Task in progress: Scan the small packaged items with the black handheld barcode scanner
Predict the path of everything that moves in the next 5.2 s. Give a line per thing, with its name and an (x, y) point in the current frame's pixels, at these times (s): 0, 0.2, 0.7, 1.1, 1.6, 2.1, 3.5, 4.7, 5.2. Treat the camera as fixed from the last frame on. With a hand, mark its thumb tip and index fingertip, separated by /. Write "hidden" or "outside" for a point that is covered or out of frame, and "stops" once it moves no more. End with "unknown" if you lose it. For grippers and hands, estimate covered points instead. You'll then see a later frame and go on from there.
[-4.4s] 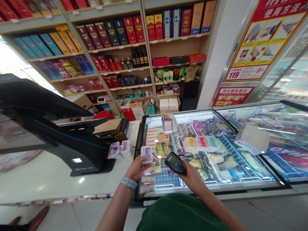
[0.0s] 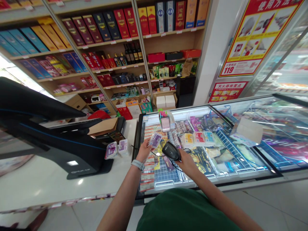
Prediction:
black handheld barcode scanner: (171, 151) (171, 152) (172, 151) (172, 151) (174, 152) (185, 154) (191, 154) hidden hidden
small clear box with purple label: (155, 140) (155, 140) (156, 140) (156, 140) (156, 141) (177, 140) (188, 138) stops
left hand: (155, 145)/(153, 138) (154, 145)/(153, 138) (155, 145)/(153, 138) (155, 146)/(153, 139) (157, 146)/(155, 143) (176, 145)/(174, 143) (176, 145)/(176, 144) (124, 151)/(122, 145) (117, 155)/(121, 147)
right hand: (177, 160)/(175, 153) (177, 160)/(175, 153) (177, 160)/(175, 154) (178, 160)/(176, 153) (180, 161)/(178, 155) (188, 163)/(186, 155) (192, 162)/(191, 154) unknown

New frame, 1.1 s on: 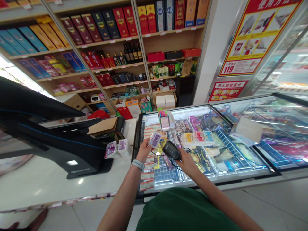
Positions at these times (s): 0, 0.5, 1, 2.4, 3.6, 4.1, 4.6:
black handheld barcode scanner: (171, 151) (174, 152) (185, 154) (190, 153) hidden hidden (174, 151)
small clear box with purple label: (155, 139) (156, 141) (176, 140) (187, 137) stops
small clear box with purple label: (122, 144) (122, 144) (122, 144) (122, 144) (122, 144) (121, 145) (127, 153)
left hand: (154, 145)/(153, 138) (156, 145)/(154, 142) (176, 145)/(173, 142) (176, 145)/(175, 144) (124, 151)/(121, 144) (117, 154)/(121, 147) (122, 154)/(123, 152)
right hand: (177, 160)/(175, 153) (179, 161)/(177, 155) (187, 162)/(186, 155) (191, 161)/(191, 154) unknown

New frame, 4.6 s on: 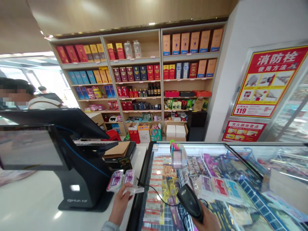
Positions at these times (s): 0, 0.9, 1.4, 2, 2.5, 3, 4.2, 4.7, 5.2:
black handheld barcode scanner: (190, 201) (191, 199) (191, 198) (192, 197) (190, 197) (185, 199) (187, 205) (186, 203) (183, 203)
small clear box with purple label: (134, 189) (136, 187) (142, 189) (149, 179) (150, 176) (150, 176) (159, 181) (161, 174) (163, 174)
left hand: (130, 190)/(131, 187) (132, 183)/(136, 185) (141, 187)/(140, 184) (150, 185)/(148, 179) (152, 185)/(147, 180) (151, 184)/(147, 178) (158, 190)/(154, 184) (160, 182)/(156, 176) (161, 182)/(158, 176)
right hand: (196, 216)/(192, 202) (195, 214)/(192, 200) (195, 212)/(192, 199) (196, 210)/(193, 197) (196, 213)/(193, 198) (193, 215)/(188, 202) (195, 218)/(190, 203) (193, 220)/(190, 206) (189, 221)/(187, 208)

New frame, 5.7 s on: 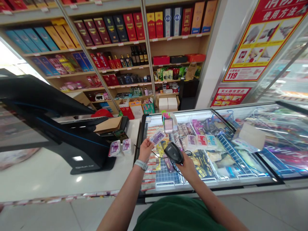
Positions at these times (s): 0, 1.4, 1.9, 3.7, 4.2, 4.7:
black handheld barcode scanner: (174, 153) (171, 149) (172, 150) (191, 159) (190, 159) (186, 159)
small clear box with purple label: (157, 137) (153, 134) (154, 135) (188, 139) stops
left hand: (155, 143)/(153, 139) (152, 140)/(149, 137) (153, 141)/(150, 138) (189, 143)/(184, 140) (188, 145)/(185, 141) (160, 151)/(161, 148)
right hand: (177, 162)/(176, 154) (174, 158)/(173, 151) (176, 159)/(174, 152) (193, 170)/(192, 158) (191, 169)/(191, 160) (184, 165)/(186, 162)

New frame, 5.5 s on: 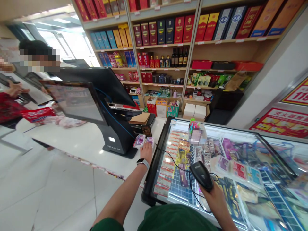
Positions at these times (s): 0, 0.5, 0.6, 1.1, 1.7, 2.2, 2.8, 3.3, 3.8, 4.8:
small clear box with purple label: (150, 141) (150, 141) (150, 141) (150, 143) (166, 147) (167, 149) (168, 151) (167, 152) (169, 149) (175, 147)
left hand: (149, 150)/(151, 143) (149, 150)/(151, 147) (149, 151)/(151, 147) (150, 147)/(151, 145) (165, 150)/(163, 150) (166, 150)/(165, 148) (169, 153)/(168, 150) (170, 156)/(168, 148) (171, 156)/(168, 149) (176, 151)/(174, 145)

